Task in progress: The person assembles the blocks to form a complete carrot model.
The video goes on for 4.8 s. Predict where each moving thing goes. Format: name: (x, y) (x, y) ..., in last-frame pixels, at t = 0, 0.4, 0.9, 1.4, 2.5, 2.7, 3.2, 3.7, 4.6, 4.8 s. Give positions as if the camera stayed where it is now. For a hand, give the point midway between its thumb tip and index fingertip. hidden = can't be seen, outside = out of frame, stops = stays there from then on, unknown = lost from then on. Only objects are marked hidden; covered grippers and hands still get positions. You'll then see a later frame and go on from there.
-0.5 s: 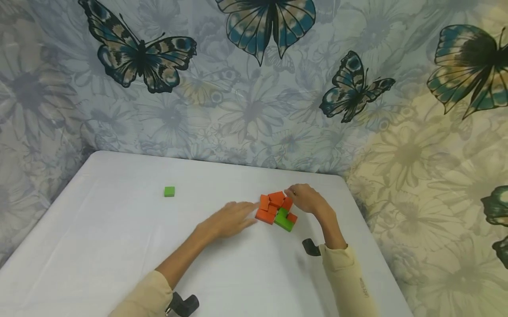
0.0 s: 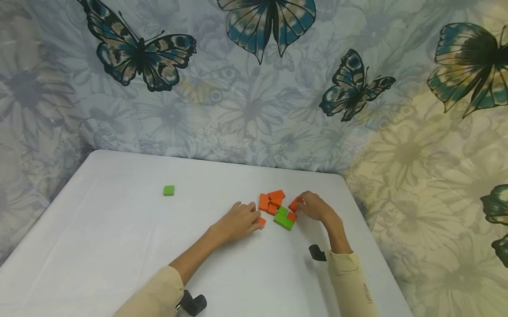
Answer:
orange rectangular block: (260, 221) (262, 223) (229, 214) (204, 231) (207, 230) (208, 231) stops
orange rectangular block: (295, 204) (293, 205) (284, 198) (225, 229) (216, 228) stops
orange rectangular block: (264, 202) (264, 202) (264, 202) (264, 202) (264, 202) (264, 202) (259, 203) (251, 209) (230, 228) (229, 227)
left hand: (266, 225) (268, 223) (239, 211) (215, 228) (219, 227) (219, 228) (218, 240) (220, 239) (225, 234) (225, 233)
right hand: (303, 204) (299, 207) (289, 201) (230, 230) (218, 234) (223, 227) (270, 213) (255, 212) (231, 232) (231, 233)

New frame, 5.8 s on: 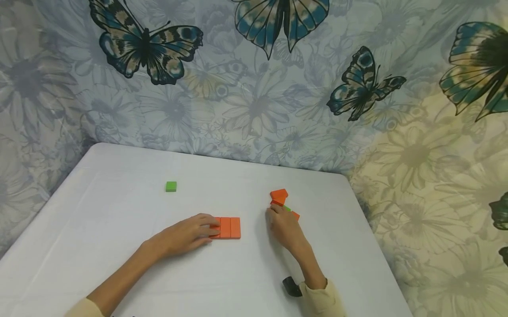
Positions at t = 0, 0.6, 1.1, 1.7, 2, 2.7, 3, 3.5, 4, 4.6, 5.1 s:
orange square block: (273, 207) (266, 218) (246, 230) (221, 244) stops
orange square block: (296, 216) (296, 216) (296, 216) (296, 216) (296, 216) (296, 216) (299, 219) (304, 224) (304, 226) (246, 236) (230, 243)
right hand: (278, 216) (276, 220) (254, 233) (225, 245) (223, 242) (237, 232) (285, 215) (313, 228) (311, 229) (252, 239) (236, 245)

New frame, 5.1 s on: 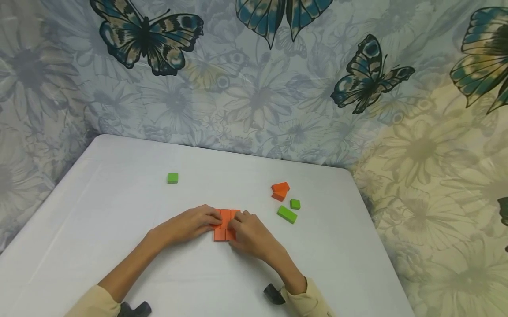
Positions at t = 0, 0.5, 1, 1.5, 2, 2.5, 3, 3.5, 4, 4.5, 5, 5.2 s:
orange rectangular block: (280, 188) (280, 188) (279, 188) (298, 189) (303, 192) (279, 211) (229, 249) (224, 245) stops
orange triangular block: (279, 195) (279, 195) (279, 195) (279, 195) (279, 195) (279, 195) (279, 195) (279, 195) (279, 195) (275, 195) (269, 198) (268, 198)
right hand: (236, 238) (236, 237) (286, 186) (311, 193) (317, 197) (292, 216) (244, 250) (232, 249) (230, 249) (276, 193) (277, 198) (276, 200)

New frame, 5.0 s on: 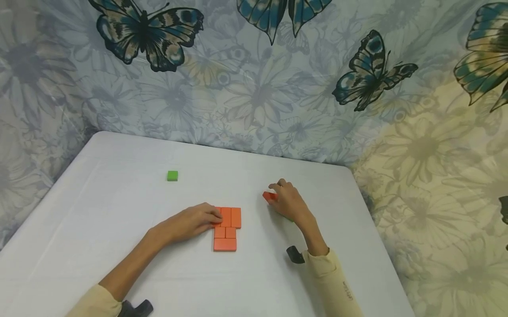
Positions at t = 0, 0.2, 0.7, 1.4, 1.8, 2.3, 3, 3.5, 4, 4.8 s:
orange triangular block: (269, 196) (269, 196) (240, 237) (223, 253) stops
green rectangular block: (288, 213) (288, 213) (288, 213) (288, 213) (288, 213) (286, 215) (253, 199) (228, 200) (224, 203) (224, 203)
right hand: (277, 197) (277, 198) (247, 239) (228, 258) (235, 246) (300, 222) (265, 203) (240, 202) (233, 203) (259, 193)

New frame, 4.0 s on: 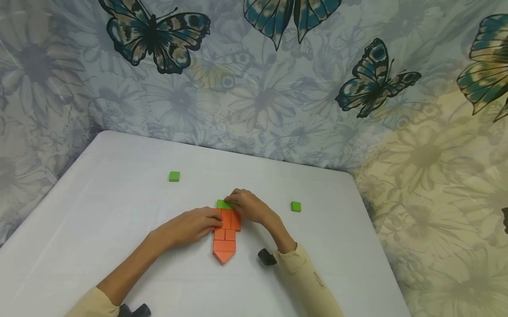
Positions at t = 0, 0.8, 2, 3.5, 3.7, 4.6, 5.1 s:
green square block: (296, 206) (296, 206) (269, 197) (239, 201) stops
left hand: (224, 229) (223, 229) (224, 228) (224, 229) (224, 229) (214, 200) (184, 178)
right hand: (235, 205) (261, 196) (275, 201) (246, 202) (247, 201) (248, 219) (248, 219)

